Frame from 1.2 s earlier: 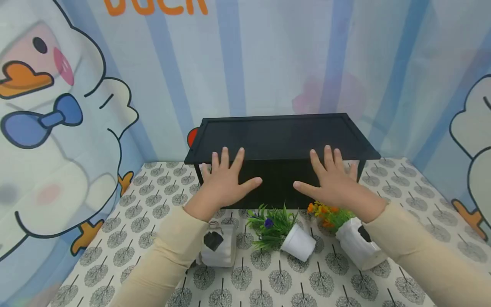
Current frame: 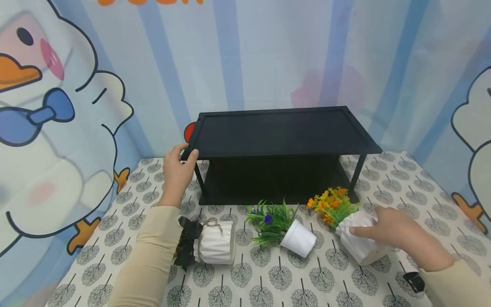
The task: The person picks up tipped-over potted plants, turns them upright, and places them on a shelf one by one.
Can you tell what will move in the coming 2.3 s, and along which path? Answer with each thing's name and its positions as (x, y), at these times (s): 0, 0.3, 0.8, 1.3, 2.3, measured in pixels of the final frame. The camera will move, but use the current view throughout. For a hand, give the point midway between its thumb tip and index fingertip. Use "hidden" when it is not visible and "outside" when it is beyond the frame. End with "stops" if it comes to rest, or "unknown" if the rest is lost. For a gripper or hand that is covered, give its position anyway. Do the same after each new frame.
right hand: (354, 212) (353, 218) (351, 223) (352, 220) (348, 213)

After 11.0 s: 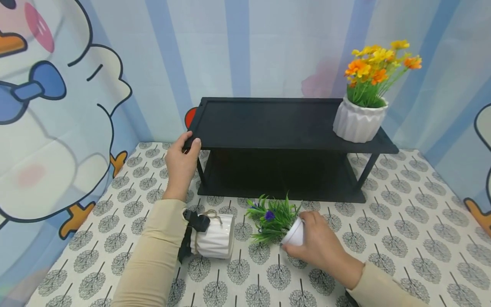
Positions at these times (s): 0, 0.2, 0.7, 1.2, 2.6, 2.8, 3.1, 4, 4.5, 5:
purple-flowered green plant in small white pot: (288, 228) (288, 228) (288, 228) (283, 218) (283, 219) (283, 219) (287, 220) (296, 224) (301, 210) (305, 192)
right hand: (288, 225) (289, 224) (289, 223) (286, 216) (286, 217) (286, 217) (289, 218) (297, 223) (301, 208) (304, 193)

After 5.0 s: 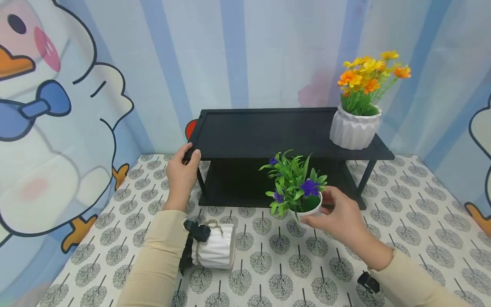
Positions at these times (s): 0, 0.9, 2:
purple-flowered green plant in small white pot: (303, 200) (303, 170) hidden
right hand: (303, 200) (304, 175) unknown

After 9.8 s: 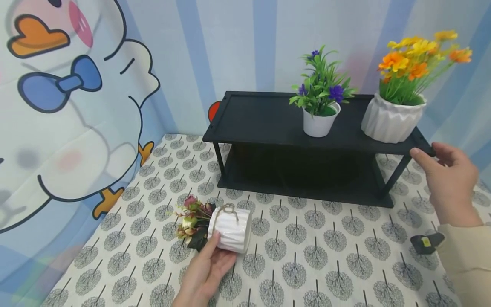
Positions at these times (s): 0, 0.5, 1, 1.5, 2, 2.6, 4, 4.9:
roses in white pot tied with twine: (218, 228) (219, 225) (221, 220) (221, 220) (225, 216) (234, 216) (236, 225) (242, 224)
left hand: (221, 226) (224, 225) (226, 222) (227, 221) (227, 220) (226, 222) (228, 231) (235, 229)

